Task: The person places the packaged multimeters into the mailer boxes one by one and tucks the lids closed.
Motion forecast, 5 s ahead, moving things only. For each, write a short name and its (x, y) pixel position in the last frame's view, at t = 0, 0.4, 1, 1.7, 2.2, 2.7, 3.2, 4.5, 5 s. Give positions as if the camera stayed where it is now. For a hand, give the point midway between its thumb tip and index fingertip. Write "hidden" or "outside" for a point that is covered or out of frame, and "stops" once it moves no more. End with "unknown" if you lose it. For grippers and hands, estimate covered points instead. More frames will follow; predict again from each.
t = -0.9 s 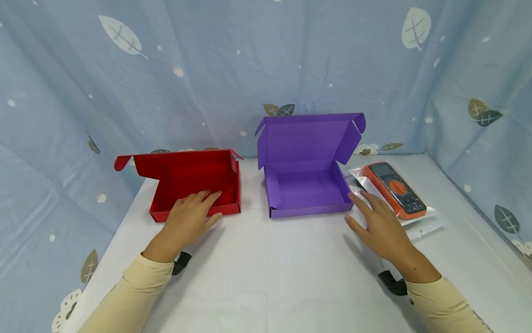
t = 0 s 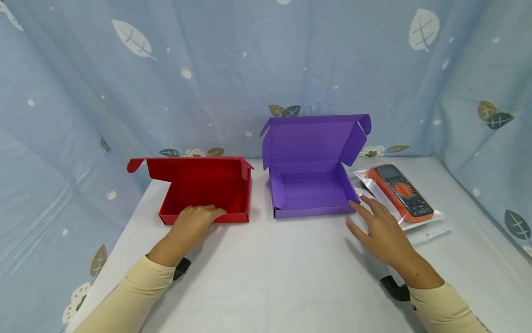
red mailer box: (205, 190) (210, 197) (219, 202) (227, 198) (228, 196) (226, 209) (227, 220) (227, 225) (227, 225)
left hand: (217, 220) (224, 231) (233, 236) (242, 229) (244, 227) (242, 244) (245, 256) (171, 221) (188, 207)

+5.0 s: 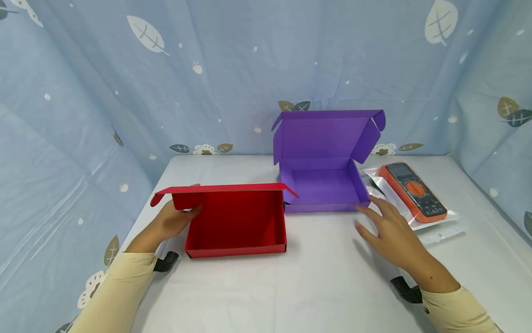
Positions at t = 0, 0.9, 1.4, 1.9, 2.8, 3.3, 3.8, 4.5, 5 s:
red mailer box: (235, 220) (237, 208) stops
orange multimeter in plastic bag: (414, 191) (414, 191) (414, 191) (411, 193) (408, 193) (407, 193) (408, 193) (412, 191) (399, 194)
left hand: (197, 201) (191, 191) (188, 192) stops
right hand: (356, 219) (359, 218) (368, 212) (397, 192) (403, 186) (404, 186) (406, 185) (412, 184) (394, 189)

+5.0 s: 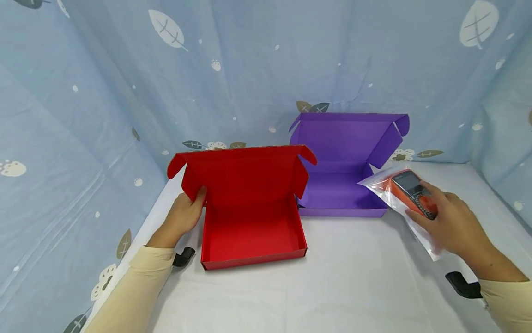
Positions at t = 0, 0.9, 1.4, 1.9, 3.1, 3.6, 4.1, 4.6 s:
orange multimeter in plastic bag: (421, 203) (385, 225) (370, 234) (358, 241) (311, 238) (283, 231) (270, 235) (261, 233)
right hand: (415, 198) (378, 222) (362, 232) (349, 242) (303, 244) (276, 239) (262, 243) (253, 241)

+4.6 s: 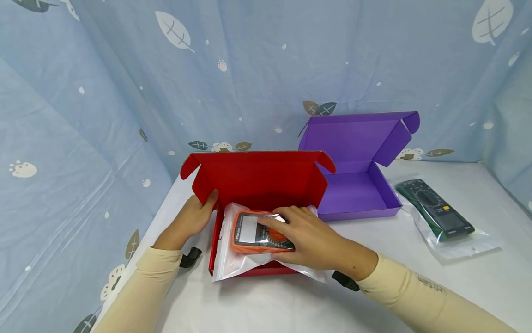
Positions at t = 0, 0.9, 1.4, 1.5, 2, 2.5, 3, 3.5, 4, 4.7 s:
left hand: (216, 194) (219, 195) (220, 196) (220, 197) (220, 197) (221, 196) (220, 196) (221, 197) (217, 200) (201, 203)
right hand: (261, 241) (258, 236) (259, 239) (260, 239) (259, 243) (260, 242) (261, 240) (282, 230) (329, 214) (340, 187)

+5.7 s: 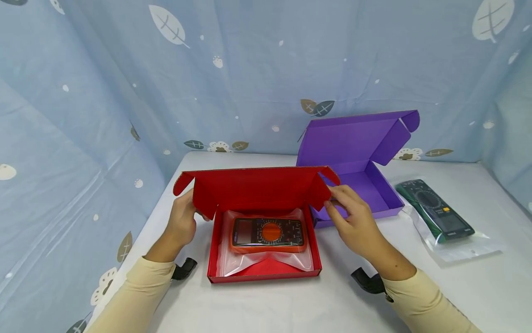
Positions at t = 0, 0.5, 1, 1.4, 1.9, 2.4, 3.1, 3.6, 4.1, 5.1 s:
left hand: (202, 202) (204, 201) (204, 201) (204, 201) (204, 202) (203, 202) (210, 212) (219, 222) (218, 220) (221, 213)
right hand: (323, 198) (320, 198) (316, 199) (318, 201) (316, 199) (315, 204) (317, 202) (318, 203) (317, 203) (312, 208)

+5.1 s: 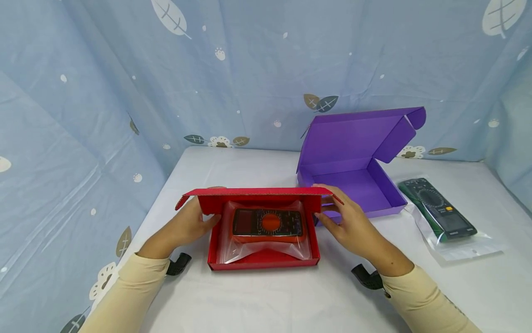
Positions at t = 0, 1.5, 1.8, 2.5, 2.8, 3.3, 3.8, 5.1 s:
left hand: (222, 209) (214, 193) (215, 194) (217, 200) (218, 203) (220, 207) stops
right hand: (314, 205) (318, 212) (324, 210) (314, 216) stops

